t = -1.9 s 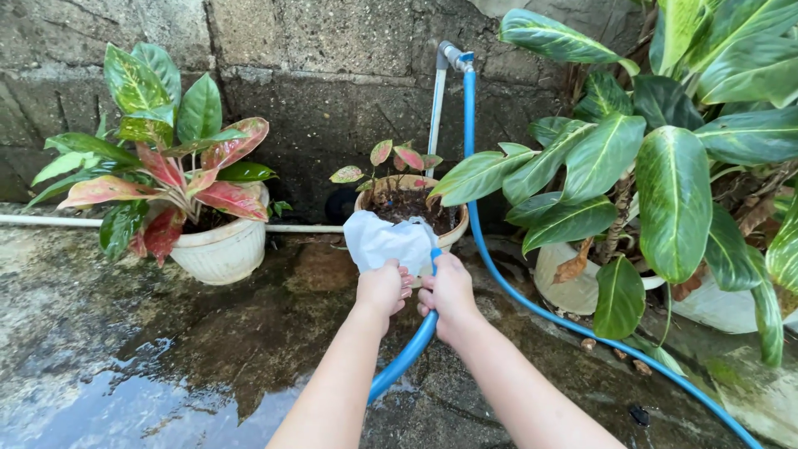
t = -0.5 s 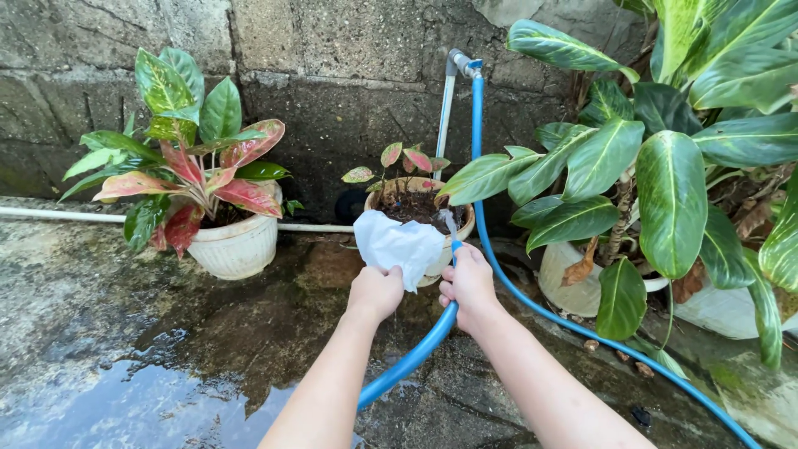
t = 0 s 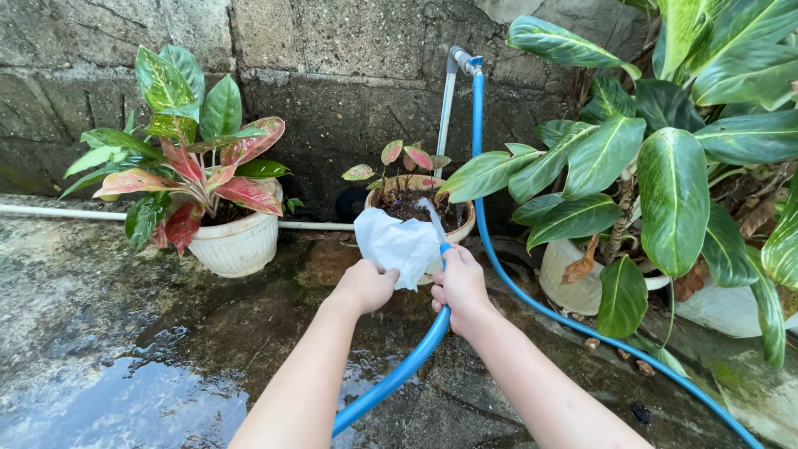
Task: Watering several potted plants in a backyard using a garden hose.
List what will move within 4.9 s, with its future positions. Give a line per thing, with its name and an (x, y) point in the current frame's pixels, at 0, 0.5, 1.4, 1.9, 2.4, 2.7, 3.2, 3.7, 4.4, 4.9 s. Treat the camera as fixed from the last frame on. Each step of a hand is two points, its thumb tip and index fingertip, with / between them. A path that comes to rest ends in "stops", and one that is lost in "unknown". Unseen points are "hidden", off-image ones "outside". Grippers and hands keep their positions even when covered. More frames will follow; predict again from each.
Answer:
left hand: (396, 272)/(386, 279) (400, 270)/(393, 274) (389, 255)/(397, 269) stops

